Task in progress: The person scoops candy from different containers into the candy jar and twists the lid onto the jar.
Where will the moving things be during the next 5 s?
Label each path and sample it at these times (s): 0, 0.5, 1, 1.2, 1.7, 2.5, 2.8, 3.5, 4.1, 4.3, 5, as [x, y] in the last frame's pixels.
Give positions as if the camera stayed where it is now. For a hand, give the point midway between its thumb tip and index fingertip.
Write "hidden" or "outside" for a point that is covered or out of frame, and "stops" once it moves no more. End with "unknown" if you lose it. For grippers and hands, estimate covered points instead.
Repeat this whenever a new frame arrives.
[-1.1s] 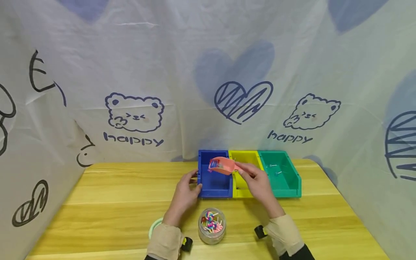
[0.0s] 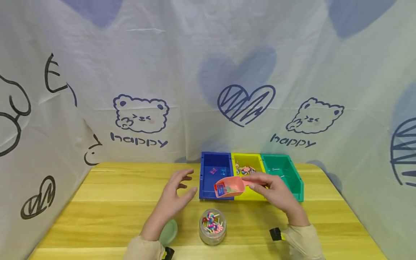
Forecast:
pink plastic scoop: [231, 187] [233, 201] [229, 208] [228, 209] [228, 210] [229, 211] [227, 211] [238, 178] [276, 158] [281, 161] [285, 178]
scoopful of colorful candies: [223, 189] [226, 206] [222, 215] [221, 217] [218, 221] [211, 224] stops
left hand: [195, 177] [209, 205] [212, 218] [211, 220] [211, 220] [211, 220] [211, 221] [206, 193] [201, 175] stops
right hand: [241, 179] [242, 189] [238, 196] [236, 198] [235, 200] [236, 201] [235, 202] [252, 175] [285, 160] [290, 162] [289, 174]

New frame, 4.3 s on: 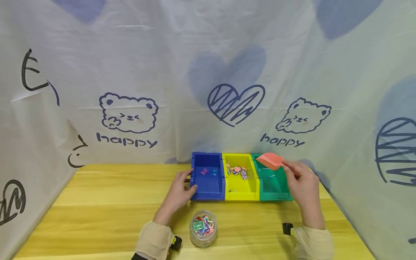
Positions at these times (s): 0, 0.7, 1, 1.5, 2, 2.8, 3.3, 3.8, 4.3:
pink plastic scoop: [271, 161] [275, 177] [275, 181] [275, 182] [274, 178] [270, 173] [268, 170] [266, 168] [270, 168]
right hand: [280, 161] [279, 174] [278, 176] [276, 176] [274, 174] [270, 169] [269, 166] [267, 164] [271, 163]

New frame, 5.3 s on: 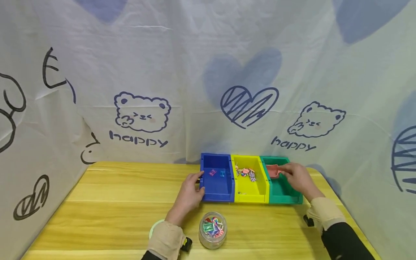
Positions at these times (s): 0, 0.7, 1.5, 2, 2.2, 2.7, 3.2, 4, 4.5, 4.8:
pink plastic scoop: [274, 171] [275, 171] [279, 170] [280, 172] [281, 171] [284, 168] [275, 170] [234, 208] [226, 220] [226, 219]
small red lollipop: hidden hidden [270, 169] [270, 170] [271, 169] [280, 166] [278, 172] [237, 207] [231, 217] [230, 216]
left hand: [203, 176] [203, 176] [203, 176] [203, 176] [203, 176] [204, 176] [198, 173] [202, 203] [207, 218] [209, 220]
right hand: [275, 167] [277, 166] [285, 167] [288, 169] [289, 169] [292, 168] [286, 169] [247, 200] [237, 209] [237, 210]

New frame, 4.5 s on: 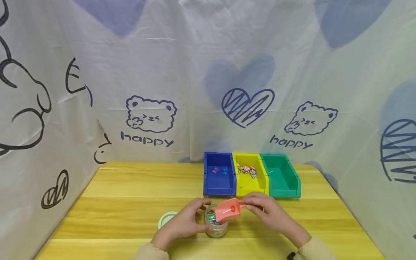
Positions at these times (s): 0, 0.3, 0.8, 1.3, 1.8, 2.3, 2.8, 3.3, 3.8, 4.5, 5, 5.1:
pink plastic scoop: [229, 209] [228, 209] [229, 209] [234, 186] [246, 166] [251, 174] [249, 183] stops
small red lollipop: [233, 208] [232, 208] [211, 211] stops
left hand: [211, 209] [213, 211] [212, 211] [213, 212] [213, 212] [214, 212] [214, 212] [214, 212] [214, 211] [207, 208] [183, 208] [180, 211]
right hand: [239, 200] [238, 201] [237, 201] [246, 183] [256, 170] [255, 179] [251, 184] [251, 186] [233, 191] [216, 214] stops

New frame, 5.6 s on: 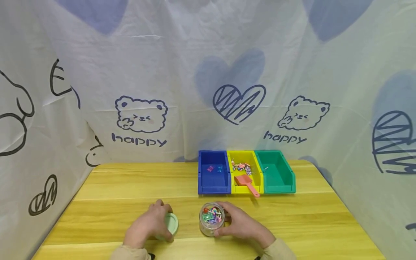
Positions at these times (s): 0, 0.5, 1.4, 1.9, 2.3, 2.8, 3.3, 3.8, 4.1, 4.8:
pale green jar lid: [166, 225] [176, 217] [205, 207] [213, 212] stops
left hand: [174, 222] [180, 213] [208, 202] [216, 209] [218, 212] [216, 212] stops
right hand: [210, 212] [210, 212] [214, 216] stops

